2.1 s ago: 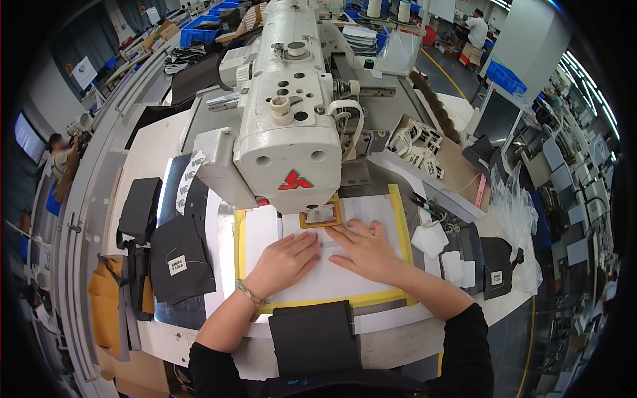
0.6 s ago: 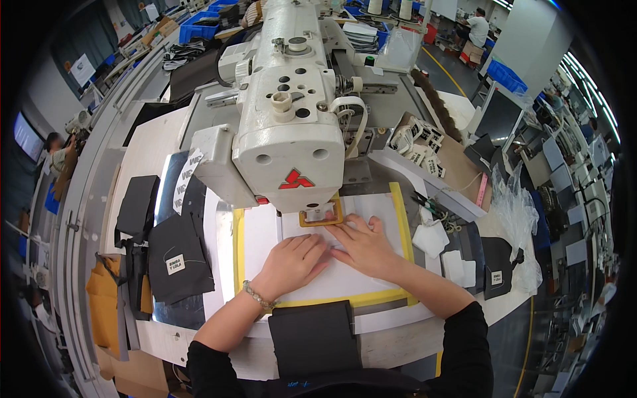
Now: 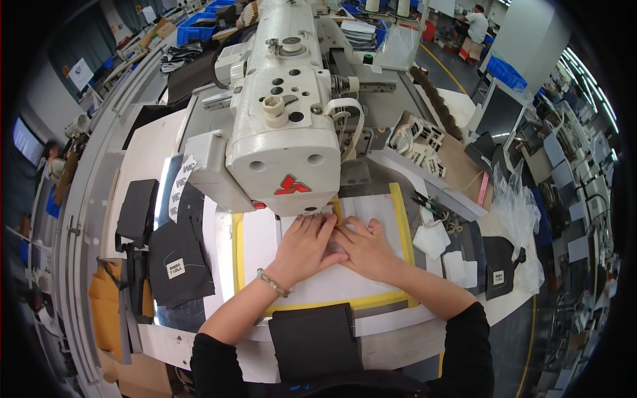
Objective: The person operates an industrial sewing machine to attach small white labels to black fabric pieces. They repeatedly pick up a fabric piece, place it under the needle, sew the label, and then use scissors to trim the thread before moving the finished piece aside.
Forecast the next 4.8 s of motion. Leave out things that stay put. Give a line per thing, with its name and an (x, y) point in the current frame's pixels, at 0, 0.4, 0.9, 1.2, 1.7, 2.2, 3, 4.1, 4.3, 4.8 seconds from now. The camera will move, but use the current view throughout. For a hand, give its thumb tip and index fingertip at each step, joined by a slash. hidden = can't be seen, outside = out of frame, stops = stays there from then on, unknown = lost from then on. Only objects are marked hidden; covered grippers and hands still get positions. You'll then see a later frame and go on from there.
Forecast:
black fabric piece: (314, 340) (314, 340) (314, 340) (314, 340) (314, 340) (320, 343) (318, 343) (324, 347) stops
left hand: (344, 256)/(332, 216) (331, 254)/(332, 220) (325, 252)/(327, 221) (322, 244)/(329, 219) (311, 315)/(315, 308) (313, 315)/(313, 314) (307, 331)/(312, 328) (317, 339)/(327, 333) (319, 339)/(328, 333) (326, 341)/(339, 335)
right hand: (337, 260)/(333, 234) (335, 260)/(332, 235) (332, 259)/(331, 234) (333, 260)/(330, 234) (341, 259)/(336, 233) (376, 304)/(372, 279) (348, 356)/(342, 339) (353, 344)/(333, 340) (355, 345)/(333, 342) (351, 349)/(335, 335)

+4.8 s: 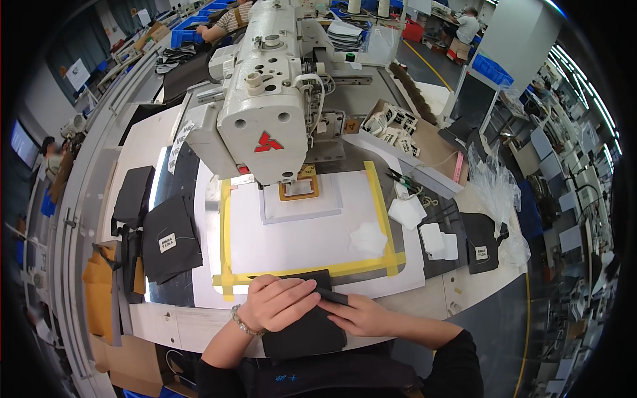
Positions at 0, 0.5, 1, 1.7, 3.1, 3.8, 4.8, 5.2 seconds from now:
black fabric piece: (311, 317) (315, 273) (315, 277) (313, 278) (364, 206) (300, 199) stops
left hand: (304, 301)/(316, 294) (327, 330)/(338, 289) (300, 313)/(310, 301) (298, 315)/(307, 304) (327, 239)/(335, 231) (276, 225)/(279, 214) (270, 230)/(269, 224) (272, 229)/(267, 226)
right hand: (332, 319)/(314, 300) (342, 296)/(333, 254) (340, 299)/(332, 252) (339, 296)/(329, 257) (384, 227)/(386, 185) (335, 218)/(325, 204) (336, 218)/(330, 204) (342, 225)/(338, 212)

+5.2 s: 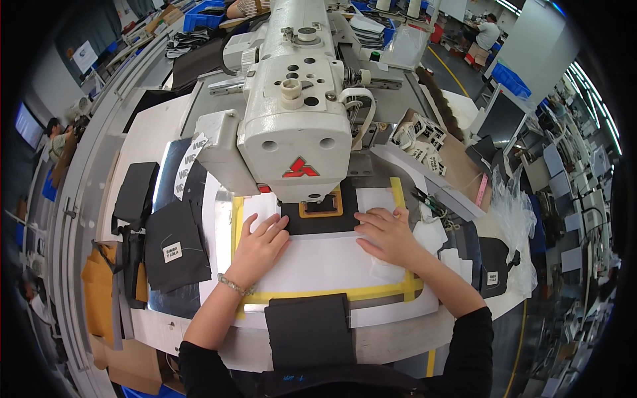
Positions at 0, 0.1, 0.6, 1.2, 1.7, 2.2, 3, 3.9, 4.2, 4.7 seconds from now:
white printed label: hidden hidden hidden hidden hidden hidden (452, 150) (336, 267) (330, 237) (320, 208)
left hand: (287, 242)/(282, 239) (287, 241)/(283, 237) (283, 241)/(288, 229) (282, 242)/(287, 229) (280, 241)/(286, 231) (279, 241)/(286, 230) (284, 244)/(289, 234) (323, 277)/(332, 274) (313, 245)/(315, 243) (310, 223)/(314, 218)
right hand: (361, 243)/(359, 229) (360, 234)/(357, 218) (359, 223)/(354, 207) (386, 231)/(383, 214) (466, 237)/(468, 232) (438, 170)/(443, 162) (448, 155)/(449, 152) (340, 268)/(331, 261) (341, 252)/(340, 234) (333, 219)/(329, 215)

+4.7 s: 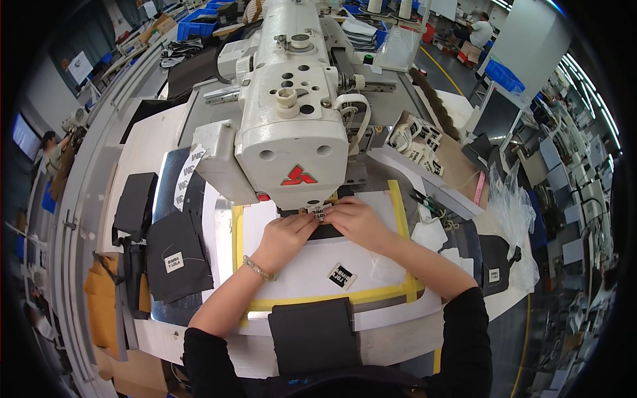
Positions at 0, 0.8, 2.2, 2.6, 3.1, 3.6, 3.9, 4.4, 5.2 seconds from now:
black fabric piece: (320, 225) (321, 225) (319, 225) (321, 227) (316, 222) (313, 217) (312, 217) (299, 228) (307, 228)
white printed label: (318, 213) (316, 210) (314, 215) (314, 215) (310, 210) (306, 211) (304, 212) (300, 214) (308, 215)
left hand: (309, 229)/(313, 223) (321, 248)/(316, 217) (315, 247)/(292, 209) (316, 246)/(293, 209) (313, 238)/(292, 203) (311, 233)/(292, 202) (311, 234)/(290, 206) (285, 233)/(272, 207) (296, 230)/(305, 220)
right hand: (332, 224)/(328, 220) (333, 246)/(326, 222) (335, 243)/(319, 218) (335, 244)/(319, 219) (331, 236)/(317, 213) (333, 227)/(322, 207) (340, 226)/(328, 210) (328, 245)/(315, 229) (326, 238)/(324, 226)

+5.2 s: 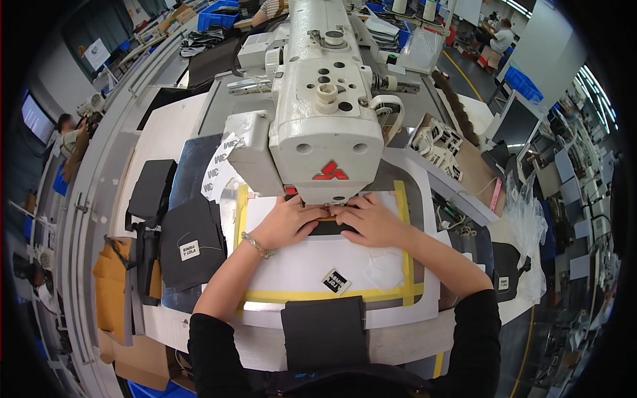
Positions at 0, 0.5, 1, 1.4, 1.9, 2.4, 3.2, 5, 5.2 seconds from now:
black fabric piece: (326, 224) (324, 224) (325, 226) (324, 221) (323, 214) (319, 212) (333, 218) (284, 267) (288, 269)
white printed label: (327, 211) (326, 211) (327, 212) hidden hidden hidden (336, 209) (296, 277) (303, 280)
thread snips: (443, 209) (443, 209) (443, 209) (443, 209) (443, 209) (443, 209) (443, 209) (362, 246) (342, 237)
left hand: (314, 225)/(324, 216) (314, 225)/(321, 216) (312, 224)/(323, 216) (313, 221)/(321, 213) (307, 216)/(317, 207) (291, 222)/(294, 204) (300, 234)/(308, 226) (288, 317)/(297, 308) (297, 319)/(307, 312)
right hand: (344, 235)/(342, 223) (342, 236)/(340, 222) (341, 237)/(341, 224) (346, 232)/(345, 223) (353, 228)/(347, 218) (357, 229)/(352, 220) (374, 232)/(371, 231) (362, 251)/(360, 233) (349, 240)/(338, 230)

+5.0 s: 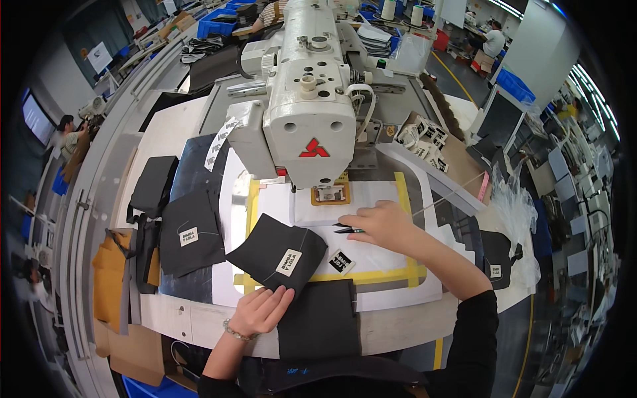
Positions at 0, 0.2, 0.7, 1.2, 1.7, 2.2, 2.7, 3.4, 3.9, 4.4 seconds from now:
black fabric piece: (278, 255) (282, 257) (278, 259) (261, 234) (225, 200) (190, 233) stops
white printed label: (289, 262) (295, 265) (288, 268) (252, 261) (218, 252) (188, 243) stops
thread snips: (349, 229) (332, 222) (331, 203) (406, 193) (430, 200) (426, 204) (422, 208) stops
thin white backing patch: (386, 258) (386, 258) (386, 258) (386, 258) (386, 258) (386, 258) (386, 258) (386, 255) (392, 256) (402, 262)
left hand: (281, 300)/(289, 290) (290, 302)/(298, 294) (276, 296)/(282, 288) (228, 244)/(229, 237) (181, 206)/(183, 200) (160, 274)/(162, 265) (240, 253)/(243, 246) (343, 265)/(349, 257) (378, 258)/(380, 247) (390, 277)/(388, 262)
right hand: (351, 237)/(349, 219) (339, 228)/(329, 218) (342, 214)/(335, 202) (402, 200)/(405, 187) (425, 204)/(429, 193) (423, 207)/(425, 192) (427, 224)/(430, 205) (397, 257)/(396, 251) (401, 259)/(399, 251) (395, 273)/(400, 268)

